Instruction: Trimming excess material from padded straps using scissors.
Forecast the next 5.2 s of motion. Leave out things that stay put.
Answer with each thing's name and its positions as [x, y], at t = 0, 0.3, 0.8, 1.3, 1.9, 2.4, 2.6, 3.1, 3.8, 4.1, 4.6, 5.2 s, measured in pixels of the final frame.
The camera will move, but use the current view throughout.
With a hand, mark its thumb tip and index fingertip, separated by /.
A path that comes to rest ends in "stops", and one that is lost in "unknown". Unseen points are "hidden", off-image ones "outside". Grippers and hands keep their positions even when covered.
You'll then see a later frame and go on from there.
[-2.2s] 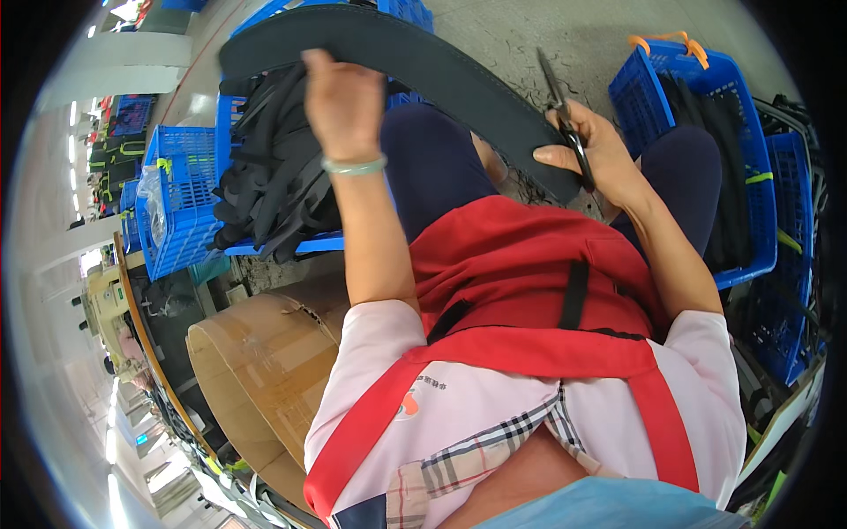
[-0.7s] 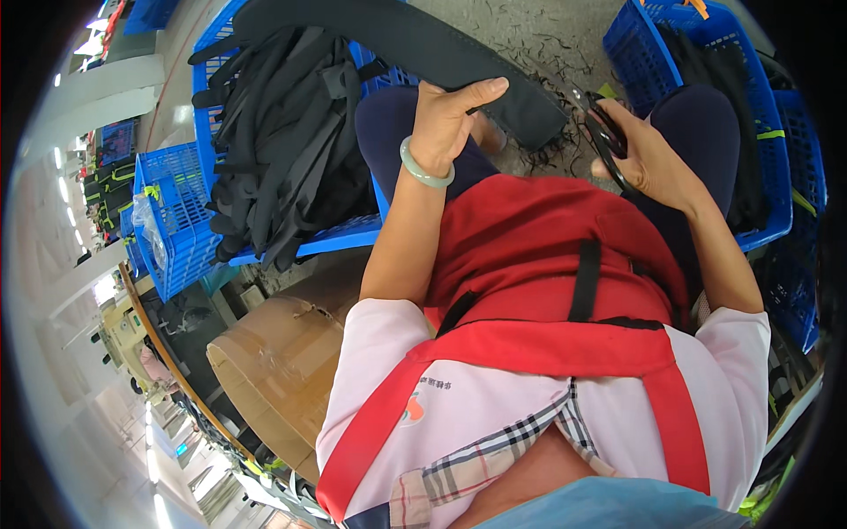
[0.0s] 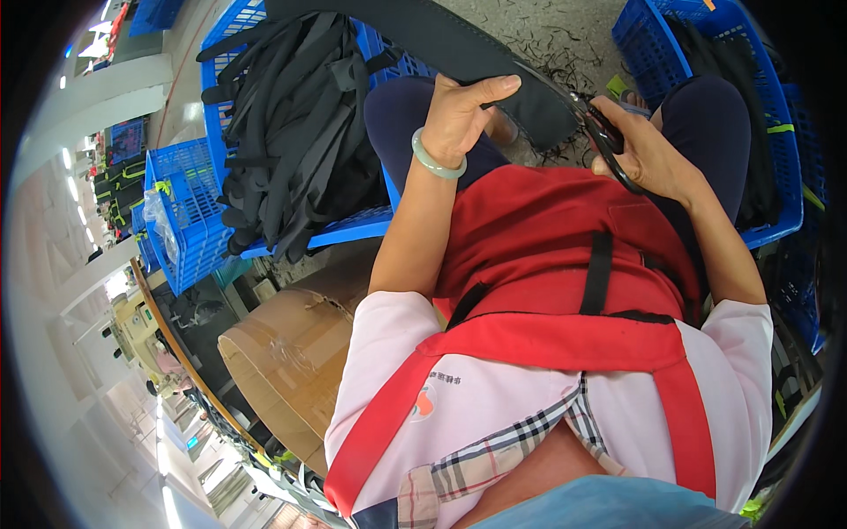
black padded strap: [417, 22] [417, 22] [419, 26] [422, 22] [422, 21] [428, 27] [426, 28] [430, 29] [452, 38] [454, 42] [458, 47] [458, 48]
black-handled scissors: [582, 111] [583, 107] [581, 107] [573, 99] [565, 99] [559, 96] [561, 90] [560, 92] [559, 90] [552, 78] [555, 85] [562, 90]
left hand: [510, 85]/[503, 69] [512, 83]/[504, 69] [513, 87]/[506, 70] [502, 71]/[494, 55] [509, 80]/[496, 60] [484, 63]/[483, 48] [492, 66]/[482, 52] [496, 70]/[486, 52] [489, 58]/[484, 47] [495, 66]/[488, 52] [495, 71]/[490, 56] unknown
right hand: [585, 164]/[597, 130] [578, 161]/[595, 126] [579, 159]/[599, 127] [565, 151]/[587, 117] [563, 143]/[579, 117] [567, 135]/[576, 109] [569, 139]/[571, 95] [571, 134]/[570, 96] [562, 124]/[566, 92] [561, 126]/[564, 84] [567, 131]/[566, 88] [571, 134]/[570, 86]

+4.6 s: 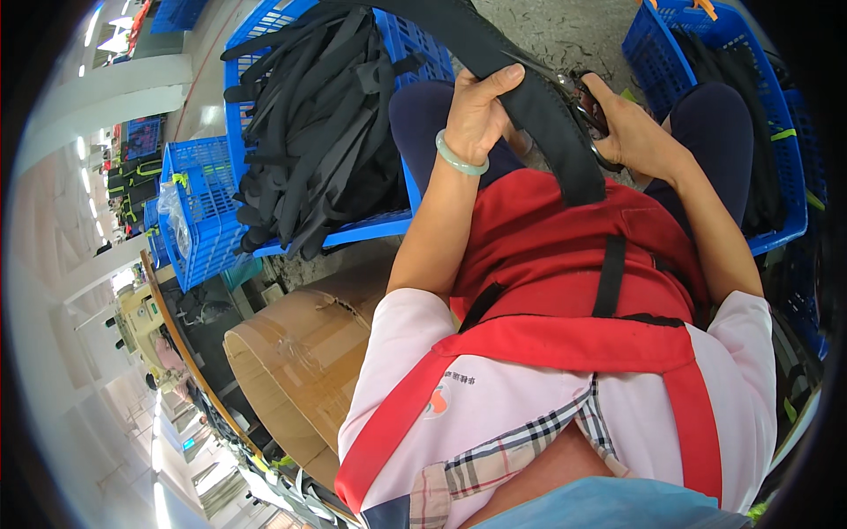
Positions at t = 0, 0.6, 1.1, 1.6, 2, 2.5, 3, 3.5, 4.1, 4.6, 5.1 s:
black padded strap: [482, 50] [482, 51] [481, 52] [489, 53] [471, 49] [460, 39] [464, 42] [464, 42] [473, 45] [459, 38] [447, 55]
black-handled scissors: [569, 90] [576, 94] [571, 90] [567, 88] [574, 89] [559, 88] [566, 91] [561, 94] [553, 85] [559, 90] [552, 95]
right hand: [581, 133]/[580, 92] [585, 136]/[583, 91] [584, 136]/[580, 88] [578, 133]/[576, 93] [594, 121]/[584, 90] [555, 134]/[570, 91] [559, 141]/[574, 92] [552, 130]/[569, 107] [544, 130]/[563, 95] [554, 127]/[574, 88] [560, 131]/[576, 81]

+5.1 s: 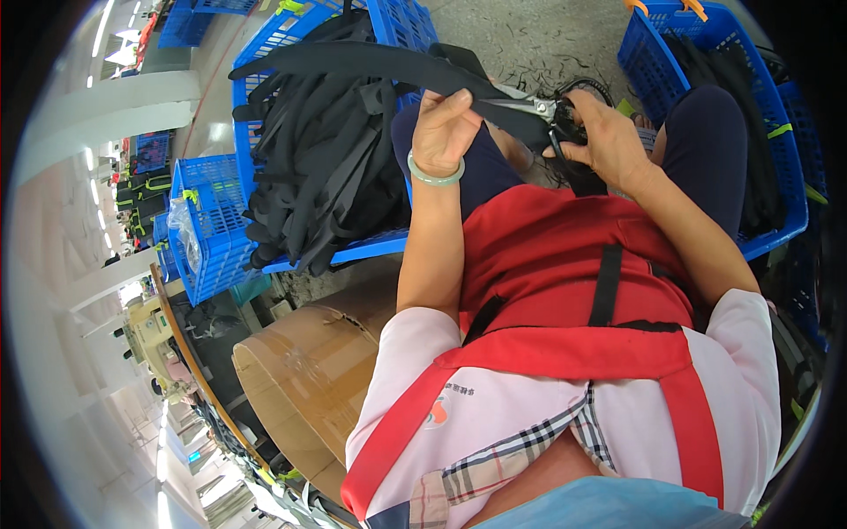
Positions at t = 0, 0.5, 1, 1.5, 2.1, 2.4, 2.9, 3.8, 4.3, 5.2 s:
black padded strap: [443, 77] [399, 102] [449, 77] [448, 78] [475, 86] [481, 84] [484, 88] stops
black-handled scissors: [545, 111] [519, 183] [594, 120] [562, 120] [555, 112] [552, 110] [554, 113] [552, 109] [549, 101] [543, 96]
left hand: [470, 96]/[465, 74] [390, 83]/[407, 106] [443, 72]/[441, 65] [441, 70]/[433, 63] [471, 77]/[462, 66] [483, 81]/[475, 70] [483, 78]/[476, 71] [485, 77]/[476, 71] [493, 83]/[485, 75] [501, 89]/[489, 76]
right hand: [555, 146]/[568, 96] [536, 226]/[535, 166] [566, 125]/[570, 103] [565, 162]/[590, 137] [550, 153]/[565, 127] [549, 159]/[563, 119] [550, 152]/[566, 126] [547, 141]/[563, 124] [543, 134]/[559, 118] [537, 141]/[555, 94]

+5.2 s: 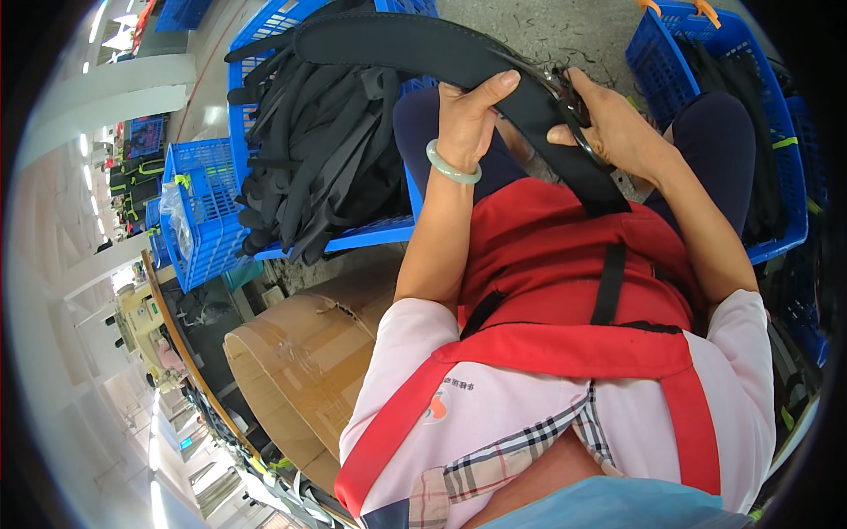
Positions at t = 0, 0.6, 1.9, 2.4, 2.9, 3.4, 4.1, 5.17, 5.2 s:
black padded strap: [500, 77] [512, 82] [517, 87] [529, 89] [535, 95] [549, 82] [603, 119] [569, 144] [568, 145]
black-handled scissors: [556, 89] [569, 93] [569, 93] [574, 92] [578, 92] [579, 68] [654, 30] [648, 116] [647, 117]
left hand: [513, 78]/[501, 65] [503, 69]/[491, 55] [496, 64]/[483, 51] [517, 77]/[507, 60] [526, 83]/[515, 65] [550, 73]/[536, 50] [603, 85]/[594, 64] [591, 103]/[590, 78] [591, 103]/[590, 80]
right hand: [548, 135]/[567, 88] [553, 123]/[574, 103] [556, 124]/[576, 102] [565, 131]/[587, 101] [569, 138]/[593, 104] [569, 96]/[589, 83] [613, 50]/[623, 45] [645, 182]/[663, 134] [644, 183]/[664, 135]

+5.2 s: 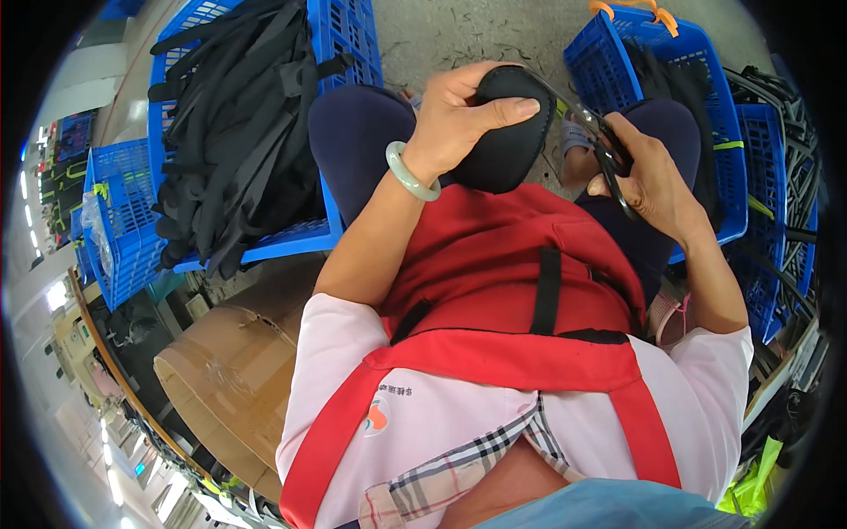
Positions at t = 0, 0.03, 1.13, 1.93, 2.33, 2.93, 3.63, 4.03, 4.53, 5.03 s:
black padded strap: [500, 152] [500, 153] [529, 180] [552, 200] [550, 204] [542, 176] [391, 28] [402, 25] [413, 22] [413, 25]
black-handled scissors: [590, 124] [589, 125] [635, 160] [667, 156] [663, 140] [582, 108] [560, 101] [558, 141] stops
left hand: [530, 110]/[532, 83] [530, 110]/[532, 85] [573, 157]/[573, 137] [594, 192]/[591, 163] [594, 194]/[590, 167] [575, 156]/[576, 119] [487, 77]/[476, 55] [474, 87]/[464, 61] [486, 100]/[478, 78] [485, 99]/[480, 79]
right hand: [582, 193]/[604, 142] [581, 194]/[605, 144] [628, 214]/[649, 183] [670, 216]/[695, 160] [684, 187]/[677, 114] [585, 148]/[596, 136] [530, 136]/[545, 120] [547, 207]/[565, 149] [547, 201]/[569, 161] [539, 184]/[562, 160]

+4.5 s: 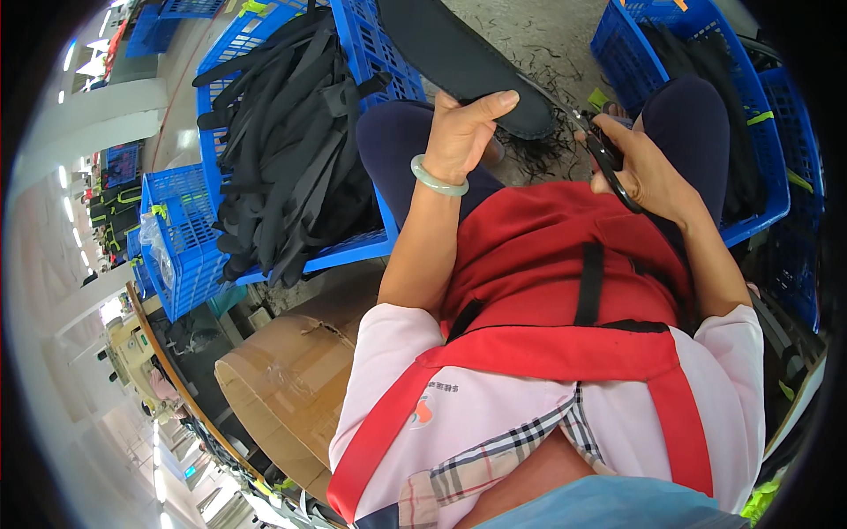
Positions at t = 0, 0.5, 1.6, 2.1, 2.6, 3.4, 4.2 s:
black padded strap: [430, 37] [432, 40] [438, 43] [441, 43] [442, 48] [465, 59] [476, 51]
black-handled scissors: [585, 130] [582, 128] [566, 115] [565, 115] [557, 107] stops
left hand: [510, 99]/[499, 79] [510, 99]/[501, 80] [493, 82]/[483, 70] [508, 91]/[497, 74] [497, 83]/[483, 64] [495, 79]/[487, 66] [500, 73]/[490, 64]
right hand: [582, 189]/[600, 149] [573, 173]/[594, 149] [563, 181]/[581, 123] [555, 162]/[577, 132] [561, 139]/[568, 106] [562, 137]/[572, 115] [561, 134]/[565, 113]

